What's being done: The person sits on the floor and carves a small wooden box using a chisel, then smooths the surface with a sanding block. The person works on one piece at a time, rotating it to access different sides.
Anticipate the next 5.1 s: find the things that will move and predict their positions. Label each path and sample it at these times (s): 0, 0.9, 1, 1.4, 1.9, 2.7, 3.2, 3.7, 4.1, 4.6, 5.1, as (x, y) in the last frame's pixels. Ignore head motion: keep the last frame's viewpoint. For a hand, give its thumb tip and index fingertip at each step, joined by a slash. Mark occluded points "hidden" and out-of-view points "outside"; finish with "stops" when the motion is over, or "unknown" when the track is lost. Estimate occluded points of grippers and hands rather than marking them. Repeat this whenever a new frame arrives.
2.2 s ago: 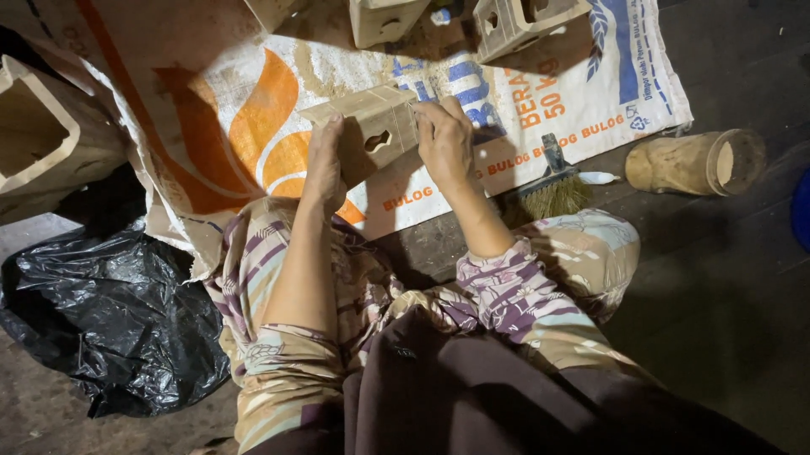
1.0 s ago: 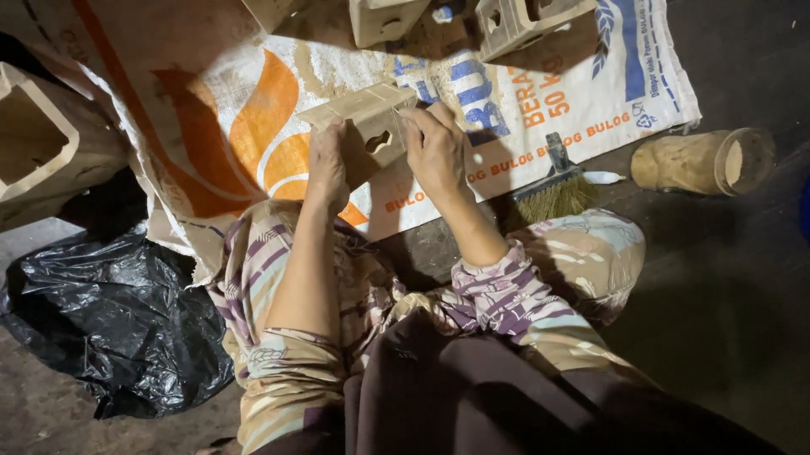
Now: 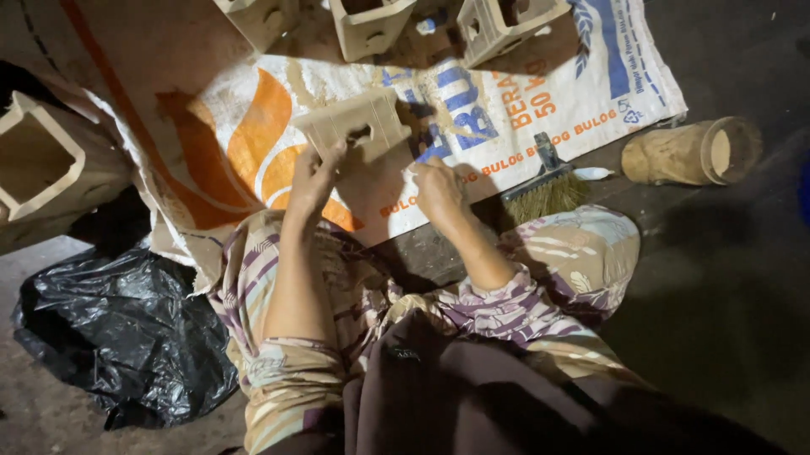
small carved wooden box: (352, 130) (360, 149) (358, 149) (357, 150) (360, 148) (351, 143) (359, 145) (353, 139) (358, 140) stops
thin metal carving blade: (410, 171) (385, 142) (385, 142) (385, 150) (384, 173) (348, 155) (363, 195) (331, 157) (332, 161) (364, 203) (407, 139)
left hand: (336, 150)/(333, 143) (288, 127)/(321, 133) (293, 123)/(332, 129) (309, 128)/(336, 132) (310, 127)/(337, 132) (303, 121)/(338, 126) (300, 118)/(339, 126) (298, 129)/(341, 129) (295, 143)/(334, 142) (296, 125)/(346, 131) (366, 148)/(360, 139)
right hand: (416, 182)/(409, 174) (399, 149)/(392, 142) (397, 147)/(390, 140) (397, 159)/(386, 154) (390, 185)/(382, 179) (356, 164)/(345, 155) (372, 197)/(369, 201) (342, 164)/(331, 159) (341, 170)/(334, 170) (375, 212)/(373, 219) (416, 147)/(410, 139)

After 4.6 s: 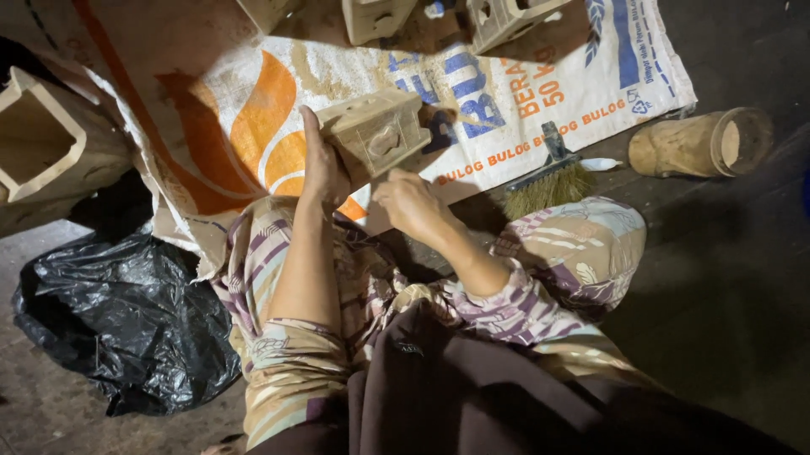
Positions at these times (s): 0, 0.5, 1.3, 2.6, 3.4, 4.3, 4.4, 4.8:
small carved wooden box: (372, 130) (369, 132) (367, 131) (352, 117) (353, 121) (363, 149) (363, 148) (370, 140)
hand brush with dark handle: (549, 172) (549, 172) (549, 172) (549, 172) (544, 178) (461, 116) (435, 131) (433, 123)
thin metal carving blade: (372, 192) (427, 124) (420, 122) (472, 151) (479, 172) stops
left hand: (306, 111)/(355, 119) (376, 135)/(370, 126) (370, 134)/(366, 133) (330, 123)/(324, 121) (273, 108)/(317, 133) (311, 148)/(344, 183) (309, 145)/(344, 179) (323, 141)/(348, 168)
right hand: (383, 201)/(381, 208) (426, 135)/(421, 127) (422, 138)/(412, 135) (471, 161)/(460, 151) (536, 165)/(561, 146) (448, 135)/(461, 126) (432, 149)/(450, 136) (433, 143)/(449, 129)

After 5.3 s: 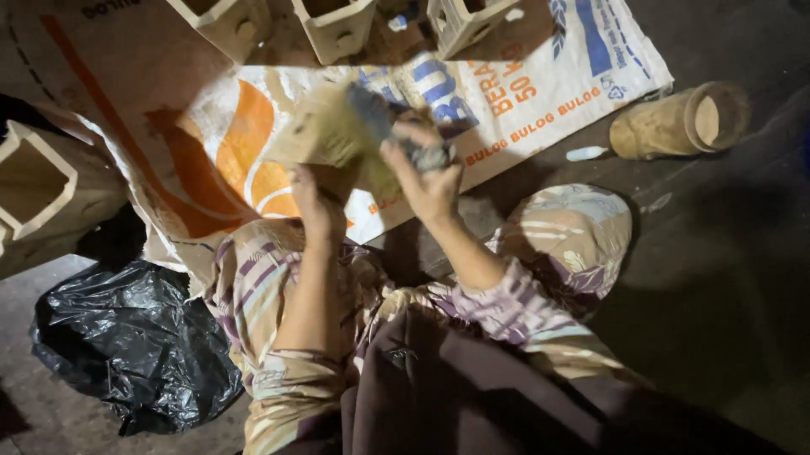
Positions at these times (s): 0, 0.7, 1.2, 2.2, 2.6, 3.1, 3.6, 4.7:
small carved wooden box: (323, 139) (339, 135) (312, 136) (315, 126) (310, 128) (314, 135) (321, 148) (346, 143)
hand brush with dark handle: (376, 126) (337, 197) (371, 196) (328, 170) (341, 172) (355, 157) (365, 130) (425, 111)
left hand: (296, 155)/(320, 155) (278, 169)/(321, 150) (250, 166)/(293, 172) (250, 167)/(256, 156) (263, 173)/(269, 156) (269, 158)/(294, 136) (266, 160)/(293, 154) (361, 174)/(341, 139)
right hand: (381, 147)/(389, 131) (355, 222)/(350, 210) (390, 220)/(394, 205) (360, 178)/(358, 165) (367, 181)/(369, 171) (377, 161)/(384, 149) (388, 145)/(397, 135) (434, 119)/(442, 110)

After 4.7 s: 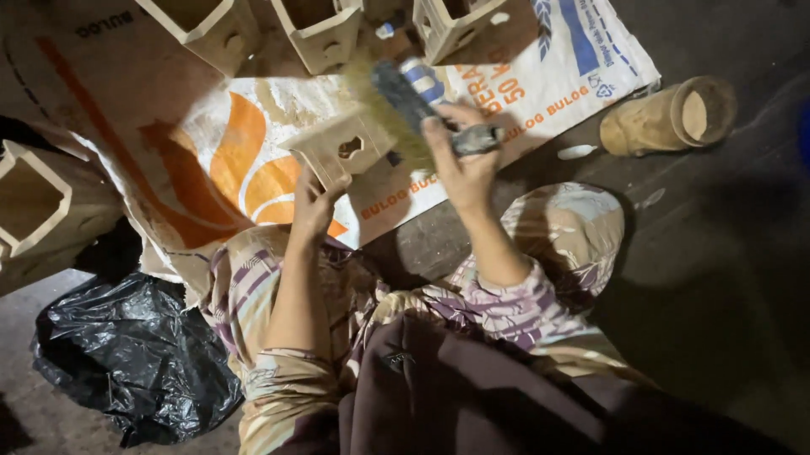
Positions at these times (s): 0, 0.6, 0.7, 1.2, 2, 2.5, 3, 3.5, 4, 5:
small carved wooden box: (339, 147) (345, 150) (347, 152) (335, 129) (357, 155) (365, 159) (325, 158) (315, 158) (318, 154) (299, 158)
hand brush with dark handle: (411, 111) (409, 144) (404, 122) (367, 159) (429, 146) (425, 133) (433, 104) (406, 143) (424, 116) (429, 109)
left hand: (355, 177)/(335, 143) (322, 155)/(332, 149) (300, 161)/(326, 139) (270, 175)/(315, 182) (370, 192)/(361, 183) (345, 178)/(319, 143) (292, 163)/(313, 150) (300, 158)/(318, 157) (271, 150)/(306, 140) (254, 167)/(283, 137)
right hand: (423, 120)/(431, 111) (420, 144)/(442, 158) (417, 130)/(424, 129) (393, 164)/(411, 180) (445, 134)/(452, 124) (435, 134)/(435, 122) (454, 121)/(458, 105) (407, 127)/(415, 121) (441, 111)/(475, 126) (432, 106)/(452, 106)

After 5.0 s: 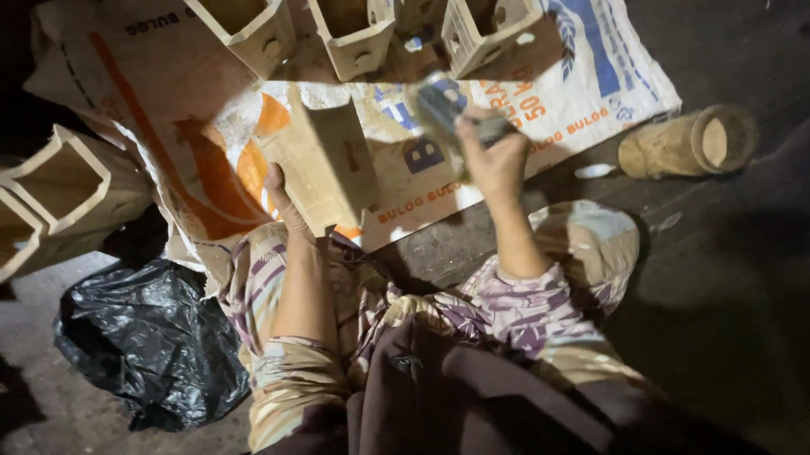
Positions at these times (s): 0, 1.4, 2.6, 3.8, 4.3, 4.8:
small carved wooden box: (319, 162) (299, 175) (315, 161) (330, 183) (321, 178) (309, 151)
hand brush with dark handle: (447, 120) (420, 120) (440, 110) (436, 119) (394, 147) (402, 156)
left hand: (276, 168)/(304, 141) (251, 155)/(278, 150) (273, 162)/(299, 141) (275, 172)/(304, 153) (277, 176)/(301, 152) (271, 157)/(303, 139)
right hand: (450, 117)/(469, 119) (458, 122)/(456, 110) (454, 118)/(489, 126) (465, 128)/(468, 114) (417, 132)/(423, 131) (434, 159)/(431, 150)

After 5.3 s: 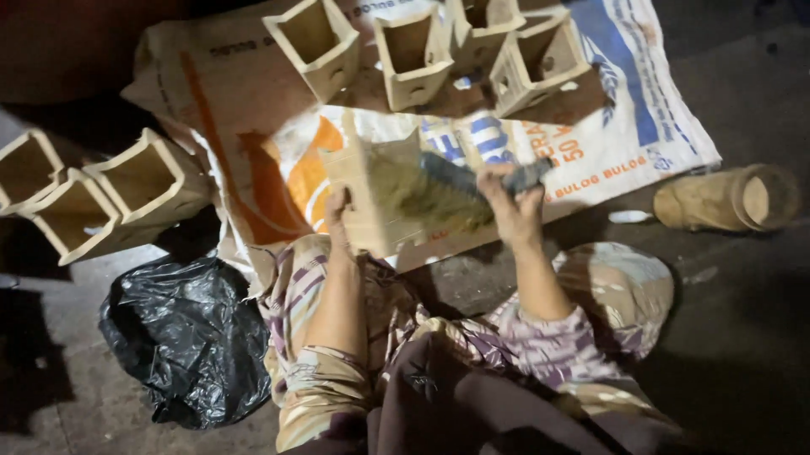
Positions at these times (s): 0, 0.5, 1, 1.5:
small carved wooden box: (370, 196) (373, 175) (370, 184) (364, 172)
hand brush with dark handle: (449, 183) (477, 137) (476, 151) (449, 182)
left hand: (340, 193)/(354, 184) (337, 178)/(357, 164) (333, 177)/(364, 159) (327, 175)/(364, 155)
right hand: (481, 176)/(488, 177) (510, 150)/(533, 162) (499, 158)/(503, 157) (475, 183)/(475, 180)

